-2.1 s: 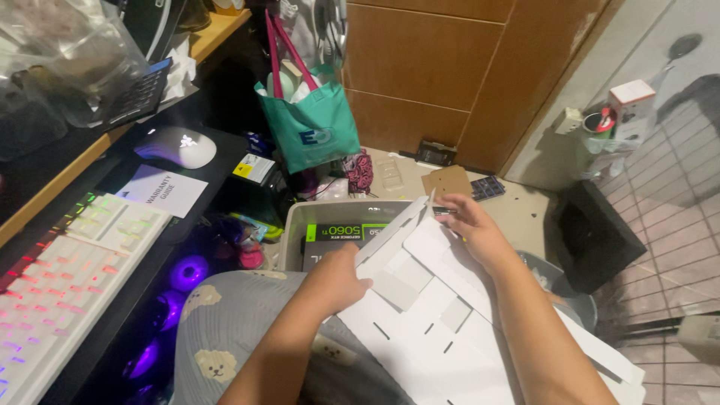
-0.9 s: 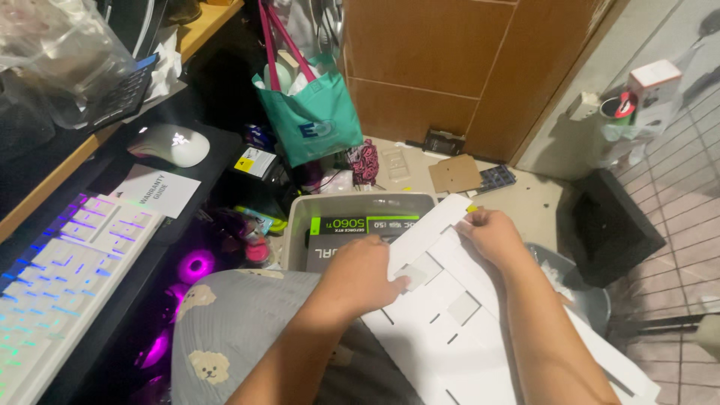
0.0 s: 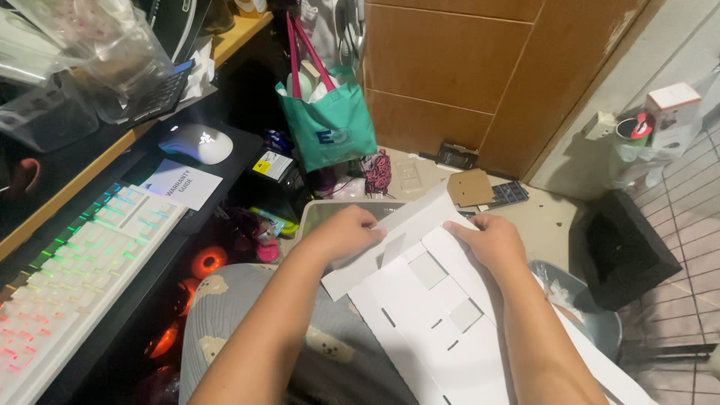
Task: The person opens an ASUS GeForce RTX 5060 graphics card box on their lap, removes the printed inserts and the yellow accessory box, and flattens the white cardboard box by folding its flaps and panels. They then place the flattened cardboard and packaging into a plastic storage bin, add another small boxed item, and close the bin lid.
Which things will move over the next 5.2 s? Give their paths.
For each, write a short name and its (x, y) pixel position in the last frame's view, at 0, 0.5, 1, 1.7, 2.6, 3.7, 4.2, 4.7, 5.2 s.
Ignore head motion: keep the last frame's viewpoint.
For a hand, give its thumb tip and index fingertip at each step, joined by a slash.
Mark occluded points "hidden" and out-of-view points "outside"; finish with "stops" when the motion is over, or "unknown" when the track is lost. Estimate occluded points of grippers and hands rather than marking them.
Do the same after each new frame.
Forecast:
white die-cut cardboard insert: (453, 315) (448, 319) (448, 318) (448, 325) (477, 307) (448, 225) (451, 213) (450, 216) (456, 217)
left hand: (384, 238)/(376, 234) (429, 274)/(427, 233) (422, 234)/(432, 235) (423, 253)/(417, 260) (431, 247)/(396, 251) (359, 215)/(365, 207) (374, 222)/(375, 208) (372, 222)/(376, 215) (379, 226)/(381, 219)
right hand: (448, 230)/(466, 236) (450, 235)/(461, 231) (457, 234)/(466, 231) (468, 239)/(464, 225) (474, 223)/(482, 214) (603, 252)/(564, 246) (535, 261)/(534, 252) (529, 261)/(589, 231) (524, 255)/(554, 242)

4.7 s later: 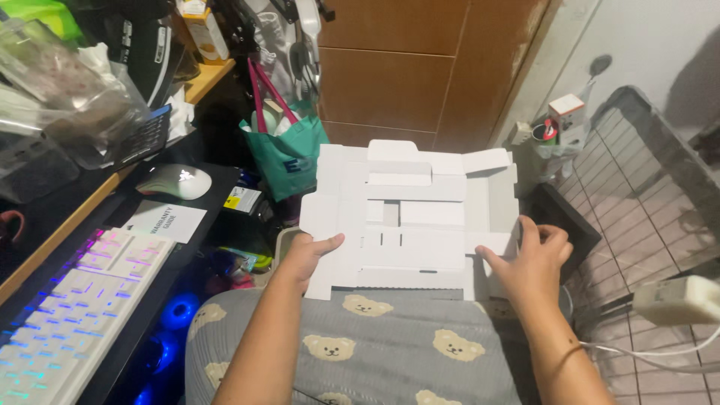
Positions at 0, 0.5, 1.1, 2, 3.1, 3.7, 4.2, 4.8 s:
white die-cut cardboard insert: (411, 223) (416, 223) (414, 223) (412, 228) (420, 220) (418, 220) (408, 220) (395, 224)
right hand: (482, 253)/(524, 219) (477, 248)/(499, 233) (449, 253)/(477, 236) (508, 165)/(493, 154) (485, 244)/(486, 236) (546, 213)/(552, 216) (515, 229)/(470, 237) (458, 231)/(462, 226)

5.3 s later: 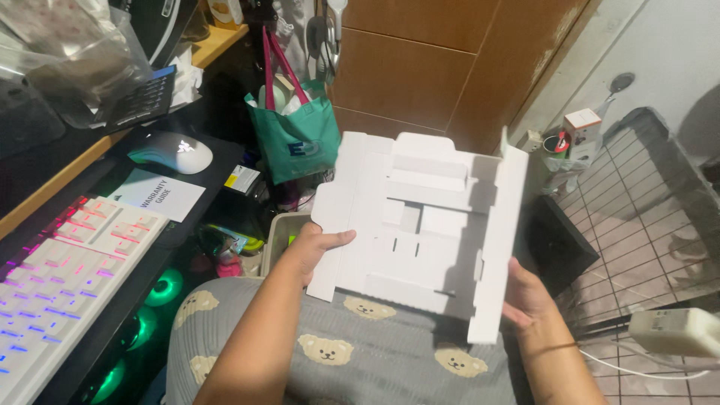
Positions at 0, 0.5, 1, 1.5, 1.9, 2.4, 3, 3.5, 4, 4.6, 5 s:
white die-cut cardboard insert: (416, 225) (413, 224) (412, 231) (417, 239) (416, 241) (416, 243) (410, 218) (431, 218) (423, 222) (403, 213) (400, 213)
left hand: (352, 234)/(354, 231) (345, 233)/(359, 220) (358, 246)/(370, 231) (358, 252)/(371, 234) (358, 253)/(369, 236) (360, 253)/(368, 234) (354, 239)/(357, 223) (348, 236)/(358, 219) (343, 236)/(353, 220) (345, 234)/(344, 218) (343, 233)/(342, 216)
right hand: (515, 261)/(481, 257) (495, 253)/(474, 249) (472, 246)/(474, 228) (515, 190)/(491, 181) (506, 195)/(489, 193) (492, 202)/(483, 203) (496, 236)/(492, 222) (534, 242)/(513, 243) (535, 242)/(489, 236) (521, 240)/(485, 235) (489, 246)/(489, 229)

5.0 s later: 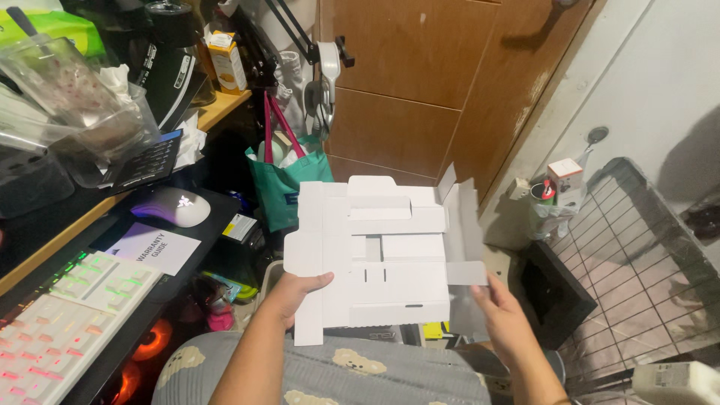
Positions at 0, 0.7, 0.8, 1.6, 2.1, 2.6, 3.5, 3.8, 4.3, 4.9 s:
white die-cut cardboard insert: (382, 256) (391, 252) (391, 252) (386, 249) (354, 300) (343, 331) (360, 320) stops
flattened yellow and black fan box: (435, 331) (435, 331) (435, 331) (435, 331) (435, 331) (435, 331) (435, 331) (435, 331) (435, 331) (425, 312)
left hand: (331, 277)/(331, 259) (329, 274)/(329, 258) (328, 275)/(329, 258) (324, 267)/(326, 248) (311, 314)/(306, 321) (310, 345)/(299, 350) (366, 268)/(357, 271) (345, 258)/(334, 261) (388, 256)/(380, 259) (382, 266)/(379, 270)
right hand: (475, 286)/(476, 268) (480, 288)/(505, 265) (479, 288)/(490, 267) (471, 202)/(468, 211) (405, 261)/(408, 262) (386, 287)/(389, 292) (522, 356)/(533, 356) (491, 331)/(501, 331) (441, 316)/(446, 320) (427, 340)/(431, 342)

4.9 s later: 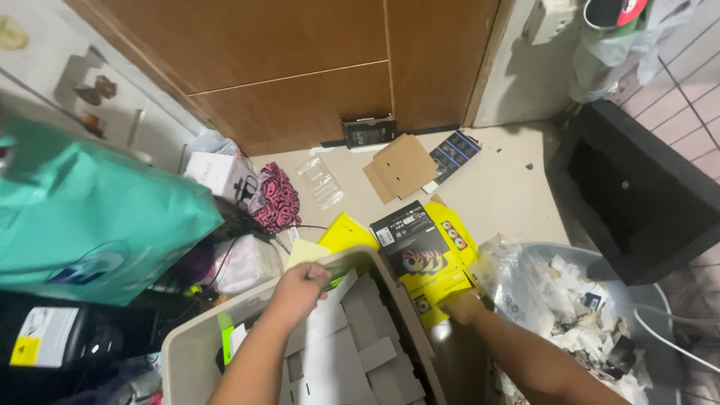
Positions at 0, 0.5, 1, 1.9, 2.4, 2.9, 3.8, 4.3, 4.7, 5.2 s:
flattened yellow and black fan box: (425, 259) (418, 229) (470, 191) outside outside outside (313, 357) (305, 364) (305, 358) (334, 347)
left hand: (328, 274)/(327, 278) (326, 287)/(326, 292) (291, 325)/(307, 319) outside outside outside outside (294, 396)/(284, 354) (296, 393)/(299, 349) (329, 265)/(318, 252)
right hand: (436, 308)/(442, 300) (449, 242)/(454, 238) (562, 248)/(551, 233) outside outside outside/(286, 380) (356, 327)/(365, 314) (343, 327)/(362, 282) (351, 322)/(348, 283) (351, 239)/(356, 248)

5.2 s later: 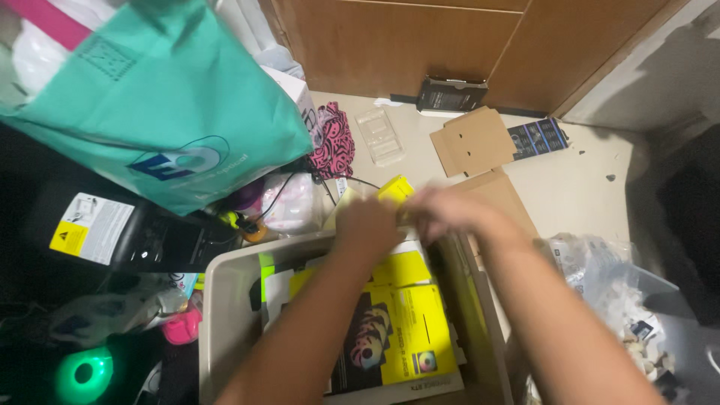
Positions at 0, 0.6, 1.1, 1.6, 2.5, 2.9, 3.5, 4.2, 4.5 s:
small yellow cardboard box: (395, 190) (403, 201) (394, 211) (391, 210) (387, 205) (382, 199) (411, 212) (459, 208) (471, 265)
left hand: (398, 232)/(385, 216) (396, 240)/(385, 231) (400, 242)/(388, 232) (394, 241)/(387, 233) (401, 244)/(389, 233) (404, 242)/(392, 236) (390, 244)/(393, 242) (407, 262)/(384, 227) (356, 278)/(348, 269)
right hand: (420, 210)/(421, 222) (428, 220)/(419, 208) (426, 219)/(416, 212) (421, 231)/(414, 219) (427, 238)/(408, 224) (413, 209)/(408, 200) (403, 213)/(393, 201) (475, 227)/(487, 216) (485, 280)/(506, 245)

